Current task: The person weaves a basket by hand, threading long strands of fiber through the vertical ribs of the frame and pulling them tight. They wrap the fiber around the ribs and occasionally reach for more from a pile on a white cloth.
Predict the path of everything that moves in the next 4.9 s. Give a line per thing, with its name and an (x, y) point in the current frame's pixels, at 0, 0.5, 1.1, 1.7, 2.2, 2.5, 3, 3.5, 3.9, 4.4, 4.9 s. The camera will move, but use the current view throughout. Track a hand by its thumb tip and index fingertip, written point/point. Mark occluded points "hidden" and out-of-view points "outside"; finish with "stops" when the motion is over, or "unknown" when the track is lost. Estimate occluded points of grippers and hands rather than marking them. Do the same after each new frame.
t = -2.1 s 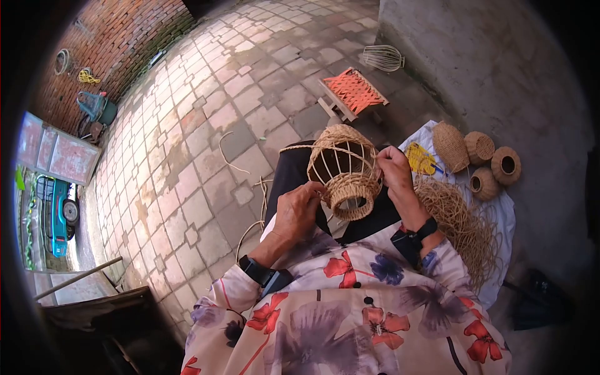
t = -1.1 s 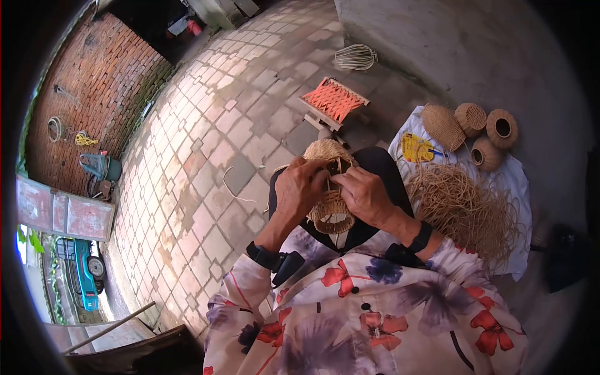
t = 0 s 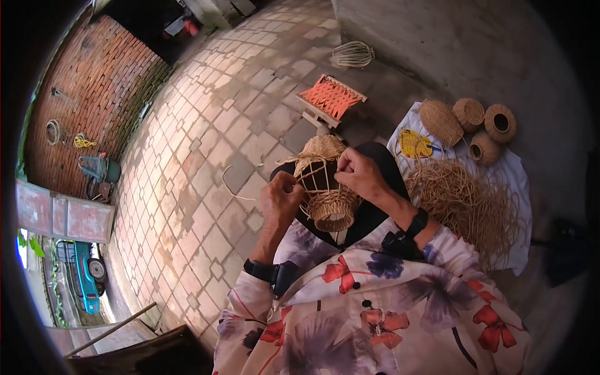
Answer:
tan fiber weaving strand: (308, 174) (318, 167) (309, 178) (315, 169) (313, 182) (302, 193) (299, 193) (315, 175) (270, 190) (288, 211) (264, 170)
left hand: (296, 186)/(293, 184) (318, 174)/(317, 170) (294, 189)/(293, 183) (311, 175)/(312, 174) (305, 185)/(296, 181) (283, 205)/(277, 197) (280, 206)/(278, 205) (308, 185)/(307, 181) (240, 219)/(239, 219) (295, 210)/(302, 212) (318, 190)/(316, 181)
right hand: (338, 176)/(342, 167) (339, 176)/(342, 170) (342, 178)/(345, 173) (346, 174)/(349, 169) (346, 174)/(350, 168) (345, 176)/(349, 170) (347, 176)/(352, 170) (347, 176)/(351, 169) (348, 176)/(351, 169) (319, 176)/(320, 169) (344, 176)/(343, 173)

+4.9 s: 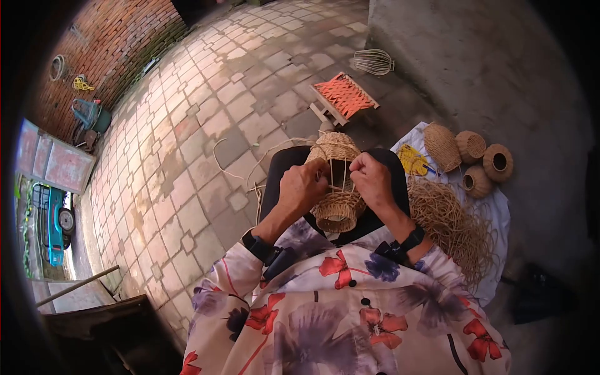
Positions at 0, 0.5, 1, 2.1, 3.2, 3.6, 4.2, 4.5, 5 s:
tan fiber weaving strand: (277, 147) (333, 141) (288, 184) (349, 149) hidden hidden hidden hidden hidden
long tan fiber strand: hidden hidden hidden hidden hidden hidden (477, 215) (442, 191) (378, 198)
left hand: (327, 180)/(327, 170) (330, 175)/(329, 163) (275, 177)/(282, 180) (317, 167)/(315, 159) (266, 182)/(262, 180) (281, 184)/(280, 185) (274, 191)/(273, 193) (319, 176)/(315, 160) (370, 191)/(365, 192)
right hand: (355, 172)/(355, 170) (360, 166)/(361, 164) (362, 165)/(363, 164) (371, 176)/(372, 174) (454, 213)/(452, 216) (425, 227)/(422, 230) (465, 226)/(468, 227) (450, 203)/(452, 204) (385, 210)/(389, 206)

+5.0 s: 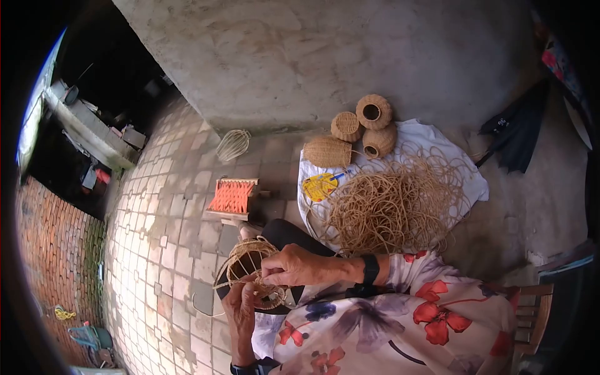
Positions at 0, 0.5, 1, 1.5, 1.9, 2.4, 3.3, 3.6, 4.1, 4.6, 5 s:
long tan fiber strand: (260, 279) (290, 254) (246, 292) (272, 268) (241, 303) (224, 310) (211, 321) (236, 337) (235, 333) (237, 327) (221, 320)
left hand: (248, 282)/(255, 280) (148, 355)/(154, 355) (239, 295)/(242, 280) (188, 326)/(193, 327) (226, 312)/(220, 302) (255, 309)/(258, 310) (238, 312)/(244, 312) (245, 303)/(249, 305) (239, 299)/(241, 300) (244, 291)/(244, 290) (231, 286)/(230, 282)
right hand: (268, 283)/(270, 277) (360, 194)/(358, 198) (243, 286)/(244, 278) (318, 234)/(319, 234) (259, 279)/(260, 273) (247, 284)/(253, 285) (258, 245)/(256, 243) (254, 248)/(253, 245) (232, 252)/(231, 248) (234, 284)/(234, 282) (219, 271)/(218, 269)

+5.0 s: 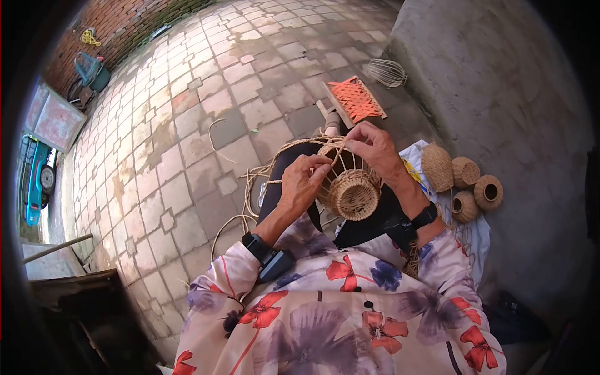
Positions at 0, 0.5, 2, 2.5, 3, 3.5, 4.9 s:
long tan fiber strand: (275, 182) (280, 178) (331, 152) (331, 153) (346, 157) (336, 152) (327, 160)
left hand: (326, 168)/(326, 163) (332, 169)/(329, 167) (360, 168)/(359, 169) (336, 177)/(330, 175) (345, 167)/(341, 161) (358, 177)/(355, 175) (351, 191)/(355, 183)
right hand: (347, 148)/(346, 145) (335, 149)/(336, 149) (374, 167)/(375, 162) (362, 176)/(360, 172) (364, 177)/(362, 175) (371, 186)/(374, 178) (356, 186)/(359, 179)

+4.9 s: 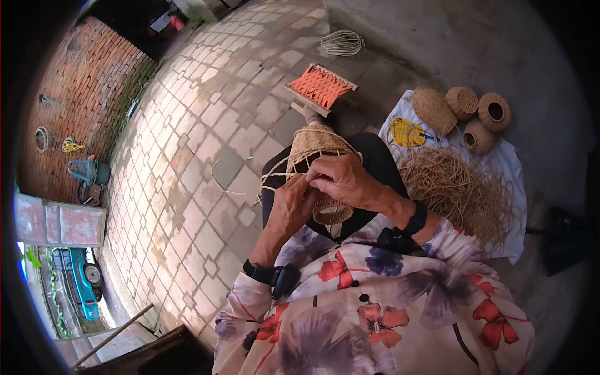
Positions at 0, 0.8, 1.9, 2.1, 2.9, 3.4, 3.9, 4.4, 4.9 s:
long tan fiber strand: (278, 174) (288, 173) (284, 173) (287, 174) (291, 169) (292, 168) (292, 168) (291, 168) (281, 168)
left hand: (318, 190)/(318, 181) (316, 192)/(315, 187) (322, 193)/(319, 183) (318, 186)/(315, 181) (319, 187)/(320, 180) (320, 188)/(321, 180) (320, 187)/(321, 180) (318, 188)/(320, 183) (304, 180)/(304, 174)
right hand: (315, 186)/(314, 178) (343, 175)/(343, 173) (327, 176)/(327, 174) (330, 176)/(332, 171) (337, 174)/(334, 171) (340, 182)/(332, 185) (340, 168)/(339, 164) (332, 176)/(329, 167) (333, 176)/(329, 168)

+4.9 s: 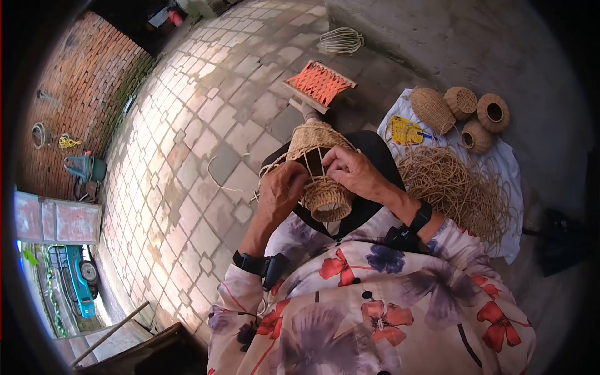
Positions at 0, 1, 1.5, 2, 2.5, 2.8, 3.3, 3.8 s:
long tan fiber strand: (279, 165) (270, 174) (272, 172) (270, 165) (278, 166) (280, 166) (285, 189) (292, 198)
left hand: (303, 177)/(303, 171) (311, 190)/(309, 185) (311, 187)/(311, 184) (306, 184)/(309, 180) (291, 189)/(289, 187) (301, 197)/(297, 193) (284, 201)/(282, 188) (284, 207)/(282, 205)
right hand: (332, 173)/(328, 165) (328, 167)/(322, 160) (320, 160)/(319, 154) (323, 187)/(324, 177) (325, 183)/(331, 181) (328, 181)/(333, 181) (330, 173)/(335, 177) (330, 174)/(333, 175)

